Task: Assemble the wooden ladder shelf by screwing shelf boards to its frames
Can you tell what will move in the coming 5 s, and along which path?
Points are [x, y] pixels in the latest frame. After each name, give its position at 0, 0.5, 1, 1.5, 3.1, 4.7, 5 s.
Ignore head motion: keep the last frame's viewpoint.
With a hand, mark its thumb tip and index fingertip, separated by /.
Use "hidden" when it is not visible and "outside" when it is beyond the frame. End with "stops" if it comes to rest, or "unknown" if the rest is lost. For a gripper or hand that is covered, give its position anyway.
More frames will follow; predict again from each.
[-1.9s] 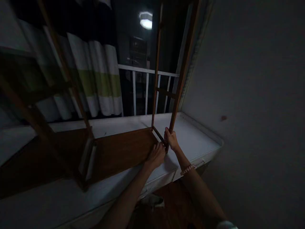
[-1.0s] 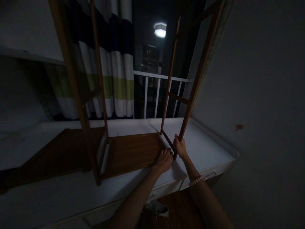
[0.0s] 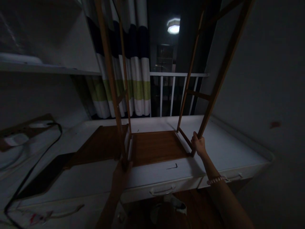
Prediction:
wooden ladder side frame: [204, 70] [204, 70] [203, 73] [202, 73] [238, 60] [245, 80] [238, 74]
wooden frame with attached shelf board: [132, 124] [132, 124] [132, 125] [134, 124] [157, 109] [160, 108] [159, 107]
left hand: [131, 161]/[128, 160] [129, 156]/[130, 153] [129, 164]/[130, 159] [131, 161]/[130, 154] [147, 132]/[147, 130] [147, 124]/[149, 124] [150, 127]/[151, 128]
right hand: [193, 132]/[195, 140] [193, 132]/[195, 140] [193, 132]/[195, 140] [193, 133]/[195, 141] [198, 133]/[197, 142] [180, 138]/[179, 143] [181, 137]/[178, 144]

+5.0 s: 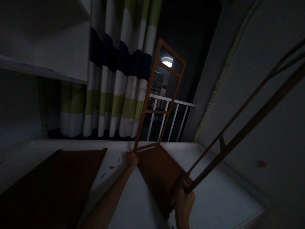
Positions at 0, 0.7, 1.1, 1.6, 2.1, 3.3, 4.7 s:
wooden ladder side frame: [243, 118] [243, 118] [251, 124] [250, 118] [245, 116] [224, 114] [195, 113]
left hand: [137, 156]/[139, 157] [138, 158]/[136, 160] [136, 155]/[135, 158] [139, 156]/[141, 153] [185, 193]/[190, 186] [124, 200]/[131, 194] [127, 181]/[133, 175]
right hand: [183, 180]/[178, 191] [185, 178]/[181, 188] [189, 182]/[184, 193] [190, 181]/[185, 192] [197, 170]/[190, 178] [175, 140]/[173, 151] [151, 140]/[153, 148]

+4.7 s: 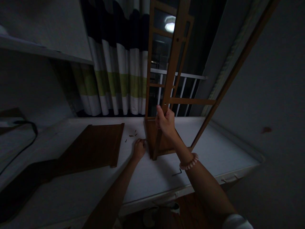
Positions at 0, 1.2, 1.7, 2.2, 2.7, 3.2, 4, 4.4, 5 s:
wooden ladder side frame: [198, 76] [199, 76] [200, 76] [204, 76] [205, 73] [207, 72] [208, 74] [208, 74] [205, 74]
left hand: [143, 144]/[147, 140] [148, 152]/[152, 150] [149, 149]/[150, 147] unknown
right hand: [157, 106]/[160, 114] [158, 105]/[161, 114] [160, 106]/[163, 114] [165, 106]/[167, 115] stops

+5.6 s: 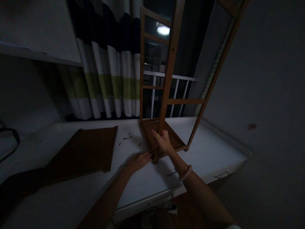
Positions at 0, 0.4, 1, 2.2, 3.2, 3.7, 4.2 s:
wooden ladder side frame: [190, 78] [187, 78] [213, 85] [210, 83] hidden hidden hidden
small dark screw: [140, 144] [140, 144] [140, 144] [140, 144] [139, 143] [141, 143] [161, 167]
left hand: [149, 159]/[153, 157] [149, 160]/[154, 157] [152, 161]/[155, 154] [156, 164]/[154, 152] [139, 144]/[139, 143] [140, 144]/[140, 146] [160, 165]/[160, 169]
right hand: [151, 130]/[156, 137] [153, 142]/[155, 150] [159, 142]/[160, 149] [160, 143]/[159, 147] unknown

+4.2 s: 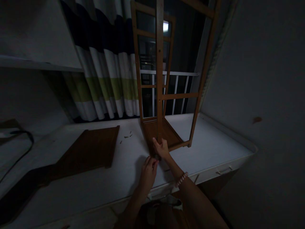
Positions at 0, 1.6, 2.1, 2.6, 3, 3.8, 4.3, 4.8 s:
wooden ladder side frame: hidden [190, 78] [194, 76] [194, 78] [188, 77] [186, 80] [180, 83] [178, 82]
small dark screw: [155, 163] [146, 151] hidden hidden hidden hidden hidden hidden
left hand: [156, 161]/[157, 165] [144, 157]/[148, 147] [154, 161]/[154, 147] [153, 158]/[156, 151] [152, 157]/[157, 151] [150, 158]/[158, 150] stops

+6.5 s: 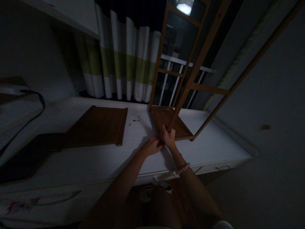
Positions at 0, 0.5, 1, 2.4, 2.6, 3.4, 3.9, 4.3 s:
wooden ladder side frame: [217, 70] [216, 70] [221, 69] [207, 56] [207, 58] [207, 57] [203, 59] [199, 61]
left hand: [163, 145]/[166, 138] [163, 144]/[166, 138] [162, 143]/[165, 139] [157, 139]/[160, 139] stops
right hand: [163, 125]/[163, 134] [163, 125]/[163, 133] [160, 126]/[161, 133] [156, 121]/[157, 127] [156, 121]/[158, 127] [156, 123]/[158, 129] [194, 131]/[194, 127] [192, 134]/[192, 135]

